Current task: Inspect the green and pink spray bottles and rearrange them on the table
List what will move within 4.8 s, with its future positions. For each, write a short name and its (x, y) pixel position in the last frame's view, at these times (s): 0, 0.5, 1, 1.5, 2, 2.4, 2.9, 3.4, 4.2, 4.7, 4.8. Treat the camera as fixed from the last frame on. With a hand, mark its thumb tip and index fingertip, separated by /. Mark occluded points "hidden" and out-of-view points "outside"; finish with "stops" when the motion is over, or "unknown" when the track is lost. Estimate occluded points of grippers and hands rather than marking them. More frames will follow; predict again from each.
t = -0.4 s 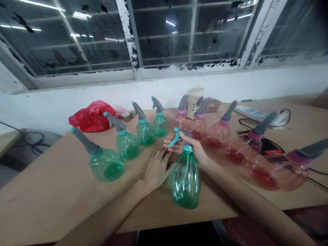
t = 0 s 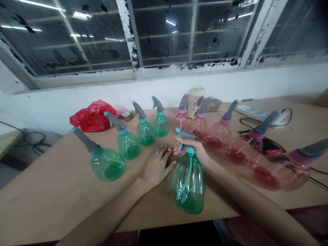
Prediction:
green spray bottle: (189, 178) (185, 172) (182, 154) (175, 148) (175, 150) (175, 147) (175, 150) (174, 150) (175, 158) stops
left hand: (175, 162)/(172, 150) (173, 163)/(172, 152) (172, 163)/(173, 153) (167, 159)/(173, 154) (159, 155)/(166, 153) stops
right hand: (178, 138)/(177, 145) (179, 135)/(172, 137) (166, 126)/(160, 127) (160, 119)/(154, 126) (160, 119)/(160, 128) (165, 115)/(156, 119) (165, 115)/(157, 119) (166, 113)/(162, 123) (165, 112)/(151, 128) (163, 114)/(151, 132) (162, 115)/(154, 132)

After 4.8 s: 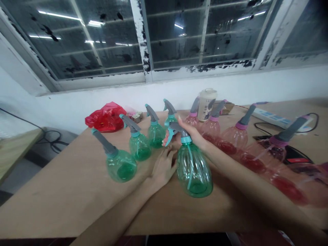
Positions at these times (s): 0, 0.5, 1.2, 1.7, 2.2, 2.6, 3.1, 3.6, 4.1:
green spray bottle: (192, 164) (193, 178) (151, 235) (82, 225) (89, 200) (89, 197) stops
green spray bottle: (119, 162) (119, 162) (119, 162) (119, 162) (121, 165) (128, 167) (183, 177) (195, 160) (192, 157)
left hand: (176, 160)/(179, 151) (176, 163)/(179, 156) (165, 245)/(148, 191) (99, 226)/(85, 202) (100, 206)/(87, 183) (83, 230)/(49, 209) (177, 224)/(159, 184) (205, 186)/(190, 153) (173, 155)/(180, 150)
right hand: (177, 117)/(169, 135) (172, 141)/(167, 150) (115, 232)/(119, 200) (83, 234)/(97, 189) (107, 170)/(115, 152) (113, 171)/(124, 160) (184, 181)/(186, 165) (200, 146)/(194, 139) (180, 127)/(174, 130)

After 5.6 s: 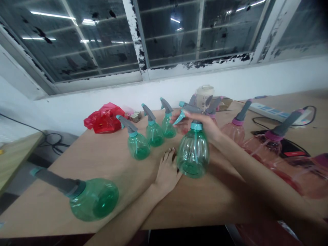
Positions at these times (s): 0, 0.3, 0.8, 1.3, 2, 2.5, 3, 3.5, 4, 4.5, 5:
green spray bottle: (194, 148) (202, 142) (202, 151) (208, 172) (211, 176) (214, 178) (209, 173) (209, 173) (211, 174) (211, 175) (213, 178)
left hand: (182, 164)/(181, 158) (183, 165)/(180, 155) (182, 162)/(178, 152) stops
right hand: (184, 113)/(177, 117) (194, 105)/(186, 110) (180, 121)/(180, 130) (192, 131)/(183, 137) (197, 133)/(190, 142) (196, 137)/(190, 142) (197, 134)/(191, 139) (197, 133)/(191, 138) (197, 134)/(193, 141) (196, 133)/(189, 141) (196, 134)/(188, 143)

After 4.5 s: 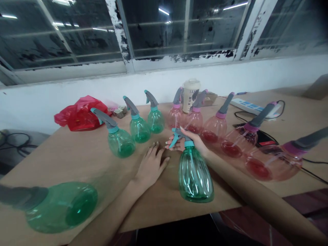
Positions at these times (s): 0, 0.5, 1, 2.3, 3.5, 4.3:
green spray bottle: (194, 169) (195, 172) (192, 173) (83, 176) (97, 165) (97, 165)
green spray bottle: (119, 139) (119, 139) (119, 139) (119, 139) (119, 142) (179, 157)
right hand: (180, 128)/(174, 137) (180, 129)/(173, 139) (185, 130)/(177, 137) (38, 173)/(52, 152) (110, 144)/(122, 130) (180, 166)/(176, 135)

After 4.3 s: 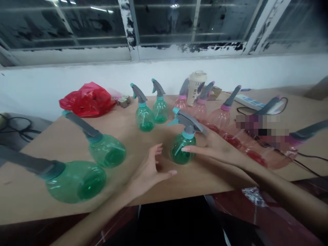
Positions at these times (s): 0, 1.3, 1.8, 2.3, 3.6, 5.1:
green spray bottle: (184, 143) (192, 153) (199, 164) (194, 150) (198, 156) (193, 155)
left hand: (173, 171)/(162, 146) (170, 144)/(171, 139) (172, 148)/(171, 139) (174, 150)/(171, 140) stops
right hand: (185, 150)/(182, 123) (188, 132)/(175, 123) (180, 127)/(177, 133) (186, 117)/(179, 120) (185, 119)/(178, 124) (183, 121)/(177, 125)

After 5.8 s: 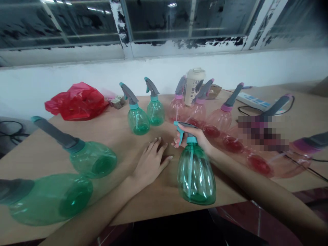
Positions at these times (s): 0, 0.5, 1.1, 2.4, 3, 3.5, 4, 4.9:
green spray bottle: (196, 168) (194, 167) (194, 167) (134, 138) (119, 138) stops
green spray bottle: (137, 118) (137, 118) (137, 118) (137, 118) (137, 118) (137, 118) (137, 123) (178, 150)
left hand: (171, 158)/(167, 144) (171, 157)/(169, 144) (171, 157)/(169, 143) (164, 188)/(163, 168) (160, 199)/(162, 176) (160, 199)/(161, 176) (160, 199)/(161, 176) (175, 178)/(161, 145)
right hand: (179, 125)/(178, 136) (179, 125)/(173, 131) (180, 124)/(173, 131) (97, 121)/(102, 95) (80, 125)/(87, 109) (118, 135)/(120, 108) (126, 113)/(138, 108) (177, 145)/(178, 135)

